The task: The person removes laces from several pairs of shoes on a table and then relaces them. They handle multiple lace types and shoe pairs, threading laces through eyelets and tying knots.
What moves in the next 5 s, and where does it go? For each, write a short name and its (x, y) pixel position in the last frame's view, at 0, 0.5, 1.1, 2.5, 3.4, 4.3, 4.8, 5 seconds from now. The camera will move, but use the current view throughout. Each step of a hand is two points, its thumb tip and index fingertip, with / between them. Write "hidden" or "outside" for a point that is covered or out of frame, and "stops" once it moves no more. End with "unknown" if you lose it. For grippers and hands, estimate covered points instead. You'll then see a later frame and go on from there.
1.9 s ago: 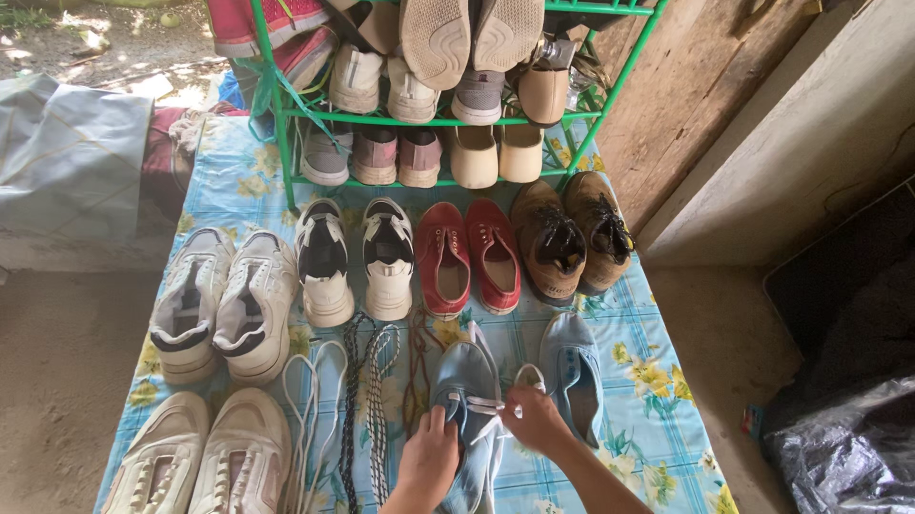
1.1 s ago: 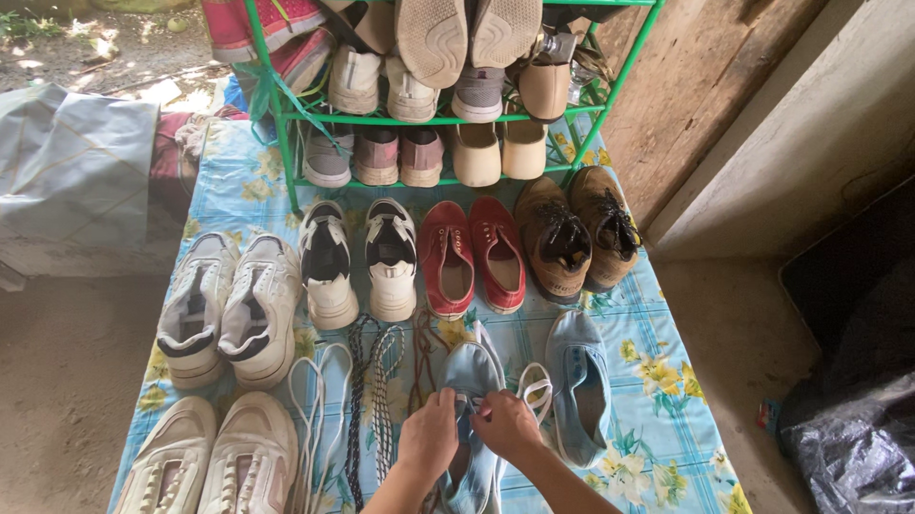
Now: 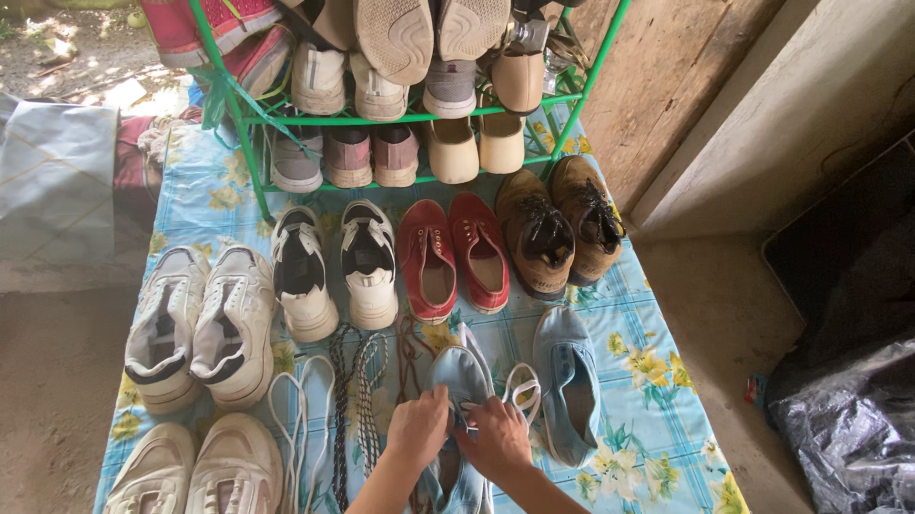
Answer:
light blue canvas shoe: (457, 425) (444, 431) (425, 435) (412, 437) (407, 454) (413, 459) (404, 484) (404, 484)
white shoelace: (512, 397) (495, 401) (480, 406) (459, 417) (408, 423) (353, 400) (362, 359) (378, 401)
left hand: (445, 415)/(438, 400) (442, 415)/(430, 393) (423, 400)/(415, 422) (410, 422)/(404, 425) (355, 394)/(347, 411) (217, 361)/(230, 366) (274, 372)/(305, 322) (343, 386)/(358, 377)
right hand: (462, 434)/(471, 422) (462, 452)/(463, 429) (446, 475)/(466, 420) (432, 442)/(463, 430) (435, 440)/(457, 447) (431, 443)/(453, 446) (398, 402)/(403, 404) (409, 397)/(420, 399)

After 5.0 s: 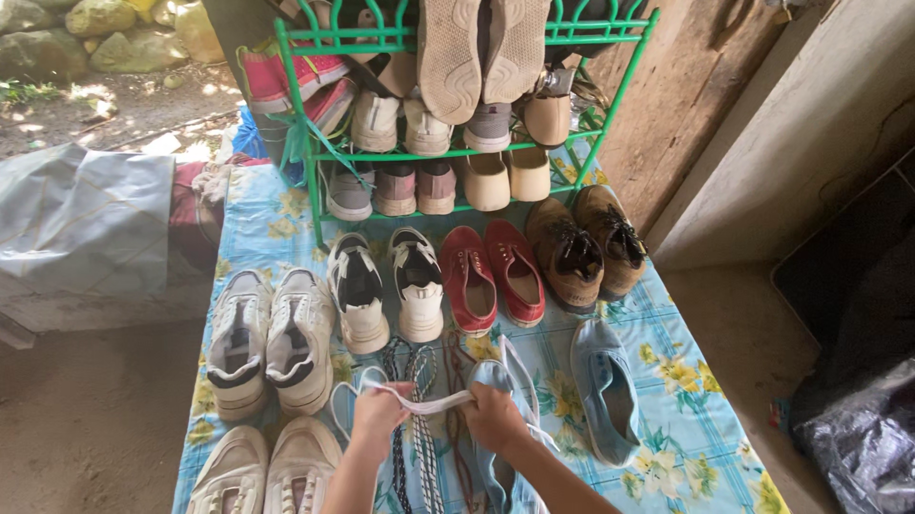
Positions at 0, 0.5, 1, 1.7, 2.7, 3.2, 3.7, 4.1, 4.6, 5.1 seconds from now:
white shoelace: (433, 405) (432, 373) (458, 379) (458, 390) (425, 395) (479, 376) (515, 401) (531, 400) (522, 393) (505, 391)
left hand: (400, 392)/(413, 385) (486, 411)/(483, 398) (479, 413)/(480, 410) (478, 407)/(480, 423) (411, 372)/(421, 388) (497, 398)/(496, 422) (513, 471)/(514, 493) outside (500, 397)/(501, 400) (490, 341)/(492, 344)
right hand: (463, 400)/(472, 402) (445, 366)/(452, 397) (495, 400)/(500, 384) (513, 434)/(518, 430) (515, 422)/(520, 423) (508, 371)/(480, 400) (524, 333)/(508, 344) (551, 309)/(536, 316) (528, 325)/(510, 335) (507, 348)/(485, 361)

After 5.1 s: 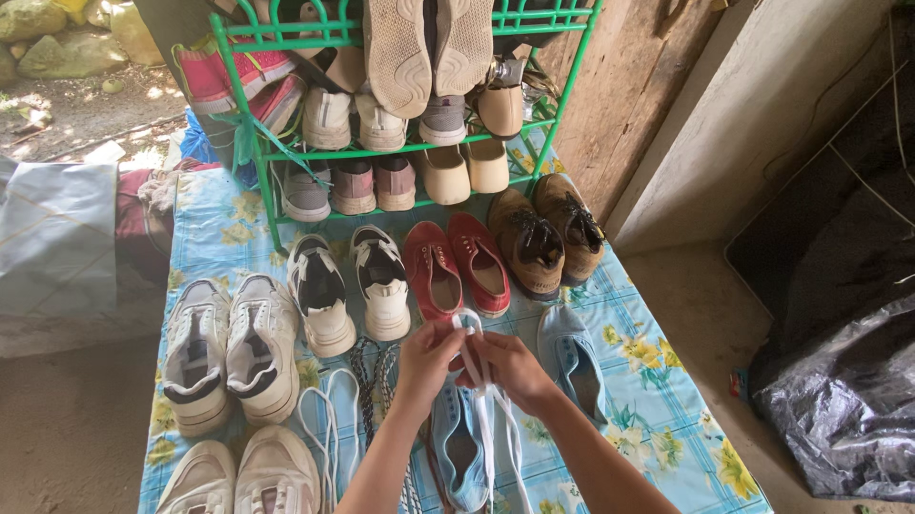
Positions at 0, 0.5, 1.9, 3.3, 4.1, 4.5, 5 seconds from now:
white shoelace: (479, 378) (484, 386) (498, 386) (494, 420) (482, 425) (476, 426) (492, 431)
white shoelace: (513, 443) (513, 443) (513, 443) (513, 443) (521, 378) (520, 390) (512, 386)
left hand: (461, 331)/(463, 334) (436, 299)/(446, 305) (434, 308)/(435, 325) (453, 339)/(457, 341) (444, 360)/(449, 362) (437, 365)/(440, 368) (441, 350)/(451, 356)
right hand: (478, 336)/(457, 351) (471, 341)/(468, 367) (497, 351)/(495, 372) (518, 422)/(530, 427) (505, 416)/(528, 399) (505, 389)/(505, 389) (483, 409)/(486, 402)

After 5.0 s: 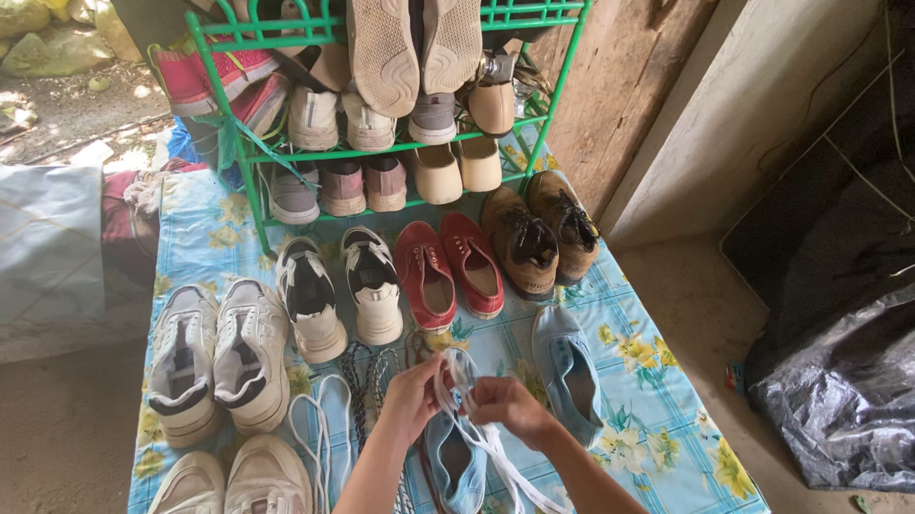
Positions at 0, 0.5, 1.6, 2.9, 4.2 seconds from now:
white shoelace: (486, 440) (483, 438) (479, 434) (479, 441) (459, 371)
white shoelace: (495, 435) (483, 456) (483, 463) (474, 481) (452, 400)
left hand: (433, 358)/(444, 363) (447, 359)/(458, 360) (445, 354)/(455, 359) (453, 361)/(449, 344) (385, 302)/(396, 304)
right hand: (476, 419)/(479, 412) (468, 368)/(464, 376) (472, 361)/(466, 362) (462, 374)/(458, 362) (465, 404)/(464, 406)

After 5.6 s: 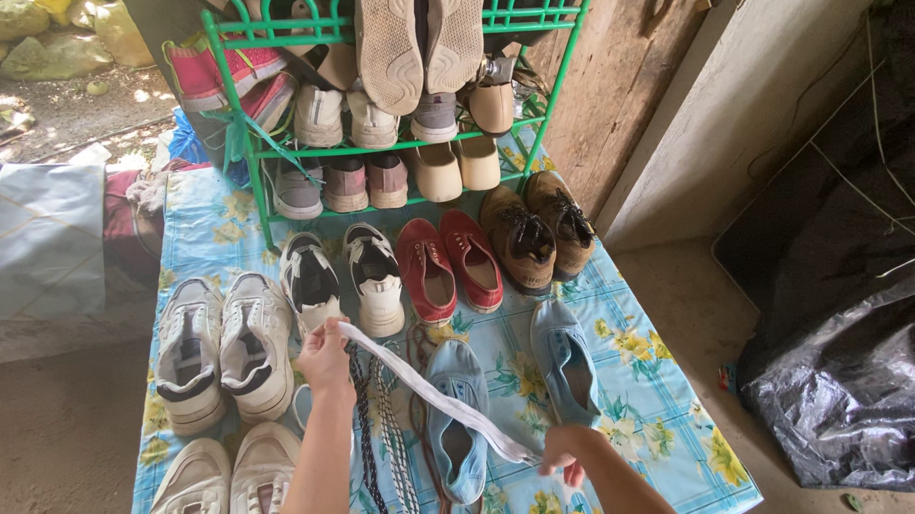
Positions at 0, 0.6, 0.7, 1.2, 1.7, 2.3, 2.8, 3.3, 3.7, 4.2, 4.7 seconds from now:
light blue canvas shoe: (456, 424) (456, 424) (456, 424) (456, 424) (463, 421) (525, 351) (630, 325) (620, 366) stops
white shoelace: (436, 398) (463, 411) (457, 410) (440, 376) (429, 438) (482, 399) (521, 413) (501, 414) (476, 422) (477, 412) (505, 367)
white shoelace: (439, 400) (467, 414) (461, 412) (443, 379) (432, 441) (488, 400) (528, 414) (507, 416) (481, 427) (480, 415) (507, 369)
left hand: (331, 319)/(336, 322) (420, 322)/(431, 329) (415, 316)/(425, 320) (353, 294)/(362, 297) (401, 330)/(411, 341) (447, 328)/(454, 342) (494, 334)/(497, 354) (486, 331)/(489, 347) (481, 324)/(487, 331) (462, 316)/(475, 323) (505, 369)/(518, 393)
right hand: (541, 474)/(560, 473) (426, 383)/(424, 346) (423, 375)/(422, 377) (486, 454)/(490, 459) (466, 439)/(501, 455) (544, 391)/(547, 367) (645, 365)/(651, 351) (639, 380)/(646, 366) (522, 315)/(498, 330) (475, 338)/(461, 348) (497, 310)/(485, 322)

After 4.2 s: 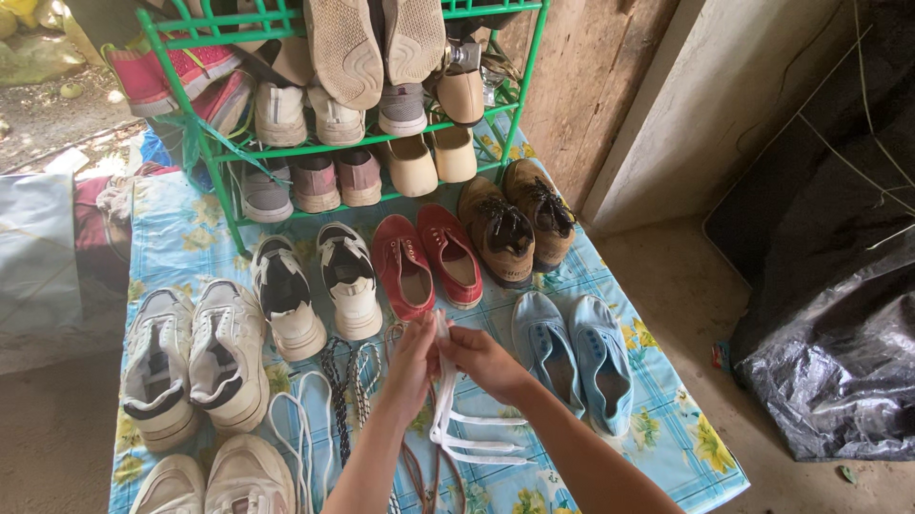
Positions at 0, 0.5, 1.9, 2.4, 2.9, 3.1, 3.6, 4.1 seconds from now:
white shoelace: (442, 421) (472, 371) (465, 399) (473, 390) stops
white shoelace: (443, 425) (473, 374) (467, 401) (475, 392) stops
brown shoelaces: (422, 457) (422, 457) (422, 457) (422, 457) (422, 457) (422, 457) (416, 415) (417, 416)
left hand: (429, 319)/(445, 325) (477, 371)/(492, 395) (454, 364)/(454, 350) (466, 421)/(469, 411) (453, 428)/(459, 423) (413, 419)/(416, 420) (402, 434)/(397, 420) (419, 442)/(413, 435)
right hand: (444, 341)/(431, 351) (468, 309)/(458, 322) (482, 464)/(503, 483) (490, 475)/(495, 480) (492, 503)/(524, 509) (470, 466)/(494, 476) (449, 447)/(457, 435) (434, 456)/(430, 454)

